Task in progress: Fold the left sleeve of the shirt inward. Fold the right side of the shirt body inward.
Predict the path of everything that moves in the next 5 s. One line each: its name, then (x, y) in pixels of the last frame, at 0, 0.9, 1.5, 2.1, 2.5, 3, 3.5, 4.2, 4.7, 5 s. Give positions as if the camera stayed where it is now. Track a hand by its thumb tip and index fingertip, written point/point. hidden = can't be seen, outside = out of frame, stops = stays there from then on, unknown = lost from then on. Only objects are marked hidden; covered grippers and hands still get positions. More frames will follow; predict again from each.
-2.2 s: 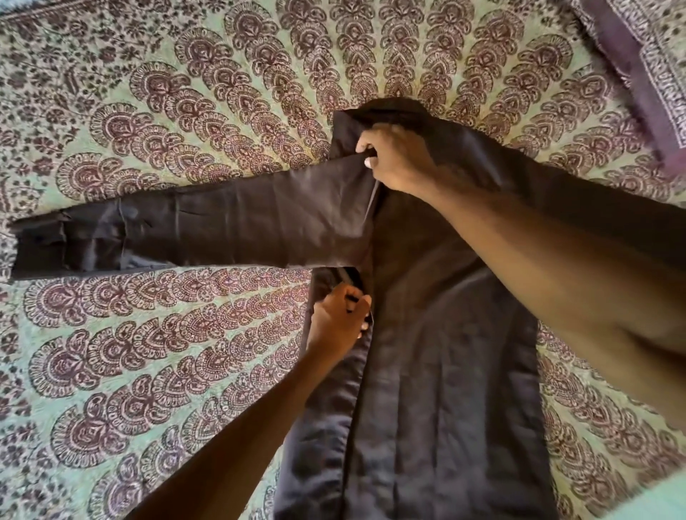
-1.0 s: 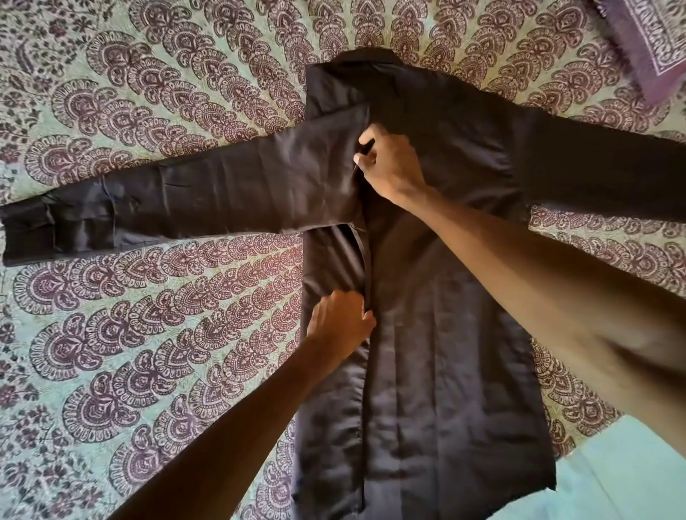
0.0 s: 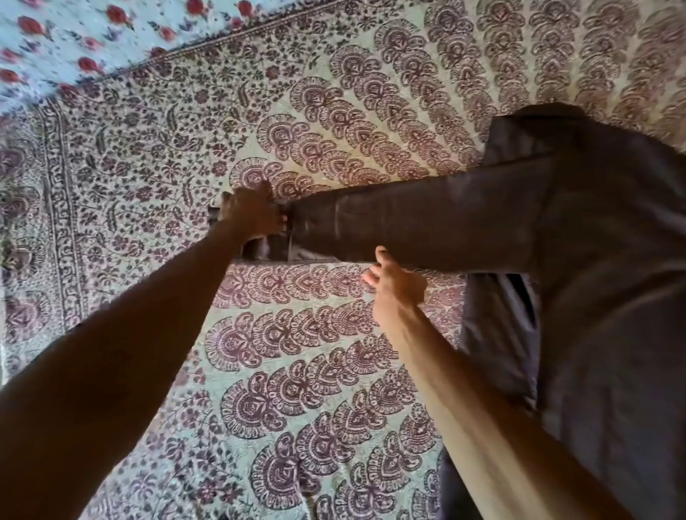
dark brown long-sleeved shirt: (595, 322) (613, 408) (607, 379) (600, 379) (589, 364) (577, 343) (589, 347) (602, 382) (612, 416) (595, 406)
left hand: (291, 222)/(266, 202) (468, 500)/(477, 477) outside (486, 443)/(474, 443) (509, 211)/(486, 197) (487, 151)/(489, 143) (495, 143)/(491, 117) (476, 417)/(475, 372) (476, 435)/(484, 395) (579, 394)/(581, 368)
right hand: (376, 253)/(373, 263) (595, 272)/(625, 263) (549, 367)/(548, 359) (553, 356)/(551, 359) (582, 255)/(577, 272) (543, 217)/(545, 224) (542, 231)/(560, 216) (489, 455)/(519, 413) (500, 510)/(522, 458) outside

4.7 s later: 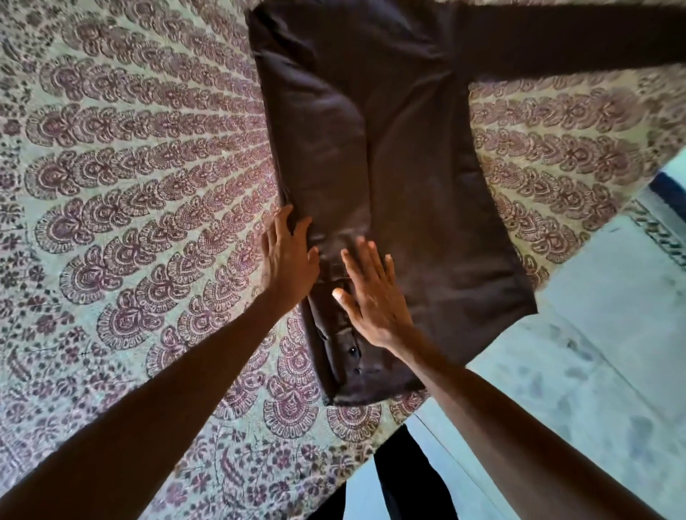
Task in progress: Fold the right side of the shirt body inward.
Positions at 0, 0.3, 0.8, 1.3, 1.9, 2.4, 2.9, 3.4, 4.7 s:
dark brown long-sleeved shirt: (386, 188) (386, 194) (389, 171) (382, 144) (348, 156) (350, 159) (352, 168) (362, 186) (364, 185)
left hand: (313, 252)/(307, 219) (371, 189)/(368, 170) (430, 48)/(431, 17) outside (334, 8)/(330, 1) (348, 21)/outside (353, 65)/(323, 42) (410, 193)/(400, 201) (373, 223)/(361, 225)
right hand: (336, 288)/(348, 251) (459, 201)/(467, 185) (462, 82)/(472, 90) (463, 78)/(469, 77) (359, 107)/(364, 89) (365, 141)/(379, 118) (370, 176)/(375, 160) (445, 273)/(453, 265) (399, 342)/(396, 327)

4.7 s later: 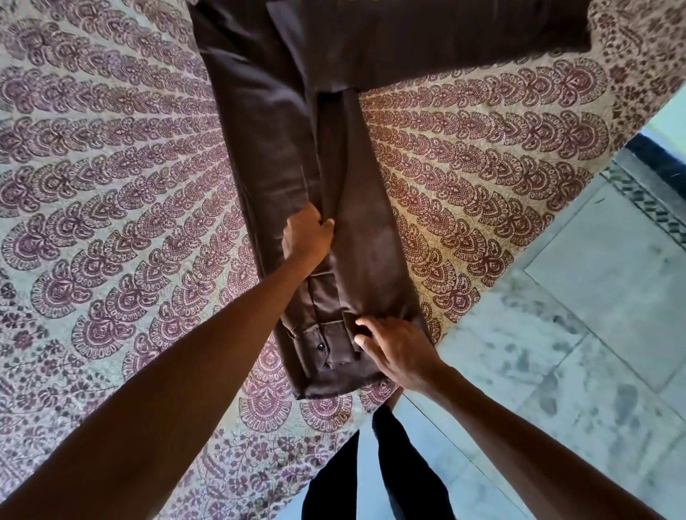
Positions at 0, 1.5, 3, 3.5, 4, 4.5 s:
dark brown long-sleeved shirt: (316, 182) (317, 157) (307, 168) (308, 170) stops
left hand: (331, 219)/(320, 222) (288, 75)/(287, 68) (290, 104)/(280, 123) (332, 192)/(322, 195) (318, 208)/(298, 202) (329, 224)/(302, 213)
right hand: (358, 337)/(358, 321) (427, 162)/(435, 155) (361, 238)/(387, 245) (385, 271)/(403, 273) (384, 278)/(397, 279) (383, 282)/(397, 279)

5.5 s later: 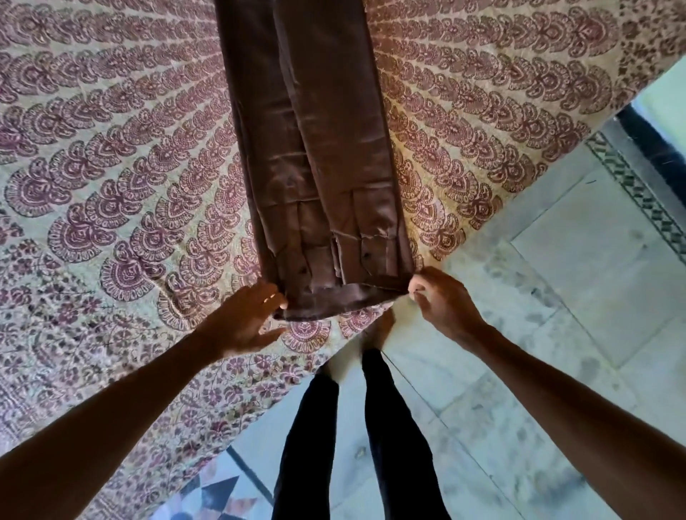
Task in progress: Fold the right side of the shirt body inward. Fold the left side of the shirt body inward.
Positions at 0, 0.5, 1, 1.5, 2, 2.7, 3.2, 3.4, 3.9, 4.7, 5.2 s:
dark brown long-sleeved shirt: (309, 102) (313, 119) (316, 137) (310, 117) (289, 39) (293, 33) (294, 28) (295, 29) (295, 25) (293, 21) (295, 26)
left hand: (284, 326)/(284, 304) (272, 314)/(277, 305) (262, 300)/(280, 273) (280, 257)/(283, 251) (224, 44)/(234, 67) (221, 13)/(226, 39) (218, 14)/(219, 18) (215, 17)/(217, 21) (218, 11)/(221, 16) outside outside
right hand: (417, 295)/(414, 291) (421, 287)/(420, 275) (433, 266)/(397, 249) (398, 243)/(386, 235) (368, 16)/(359, 43) outside/(361, 12) outside outside outside outside outside

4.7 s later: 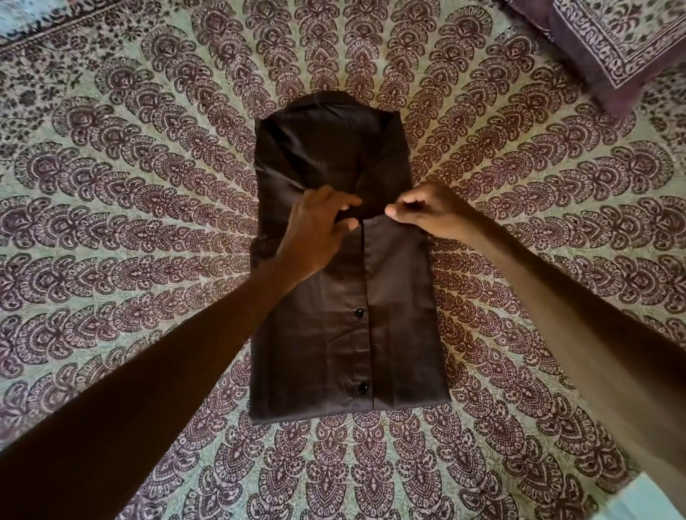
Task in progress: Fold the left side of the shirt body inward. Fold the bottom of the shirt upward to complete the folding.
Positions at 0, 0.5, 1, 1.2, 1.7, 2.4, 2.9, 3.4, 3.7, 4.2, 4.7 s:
dark brown long-sleeved shirt: (341, 257) (342, 257) (341, 255) (342, 256) (341, 255) (340, 252) (340, 249) (338, 160) (338, 162) (331, 161) (331, 161)
left hand: (357, 221)/(356, 204) (360, 222)/(350, 221) (361, 216)/(353, 214) (358, 217)/(349, 218) (352, 214)/(345, 216) (237, 307)/(264, 284) (265, 272)/(276, 255) (260, 184)/(261, 209) (266, 188)/(263, 201) (264, 192)/(263, 203) (262, 188)/(239, 196)
right hand: (385, 211)/(401, 226) (408, 218)/(406, 221) (386, 212)/(398, 213) (370, 228)/(384, 224) (362, 219)/(372, 219) (439, 291)/(409, 277) (433, 272)/(416, 255) (413, 157)/(414, 186) (420, 160)/(417, 181) (417, 154)/(423, 155) (413, 151)/(426, 154)

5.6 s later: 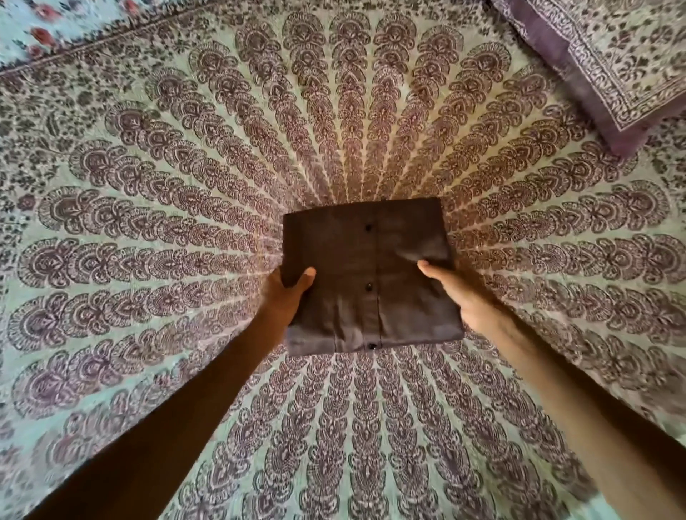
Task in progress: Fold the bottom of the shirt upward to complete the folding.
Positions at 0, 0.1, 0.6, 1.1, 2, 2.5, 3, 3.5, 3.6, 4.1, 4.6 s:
dark brown long-sleeved shirt: (369, 277) (370, 280) (342, 249) (300, 349) (299, 342) (297, 334) (289, 337) (297, 335) (305, 344) stops
left hand: (314, 266)/(304, 264) (316, 274)/(306, 268) (323, 317)/(333, 320) (208, 315)/(234, 329) (181, 323)/(173, 319) (176, 315)/(168, 318) (192, 338)/(190, 347) (221, 338)/(221, 346) (227, 346)/(223, 349) (212, 395)/(217, 396) (200, 424)/(214, 415)
right hand: (415, 263)/(418, 253) (415, 272)/(423, 259) (313, 321)/(310, 269) (215, 373)/(225, 360) (322, 252)/(328, 251) (348, 238)/(351, 240) (366, 310)/(372, 316) (363, 337)/(374, 337) (373, 354)/(385, 356) (397, 400)/(395, 390) (397, 402)/(390, 387)

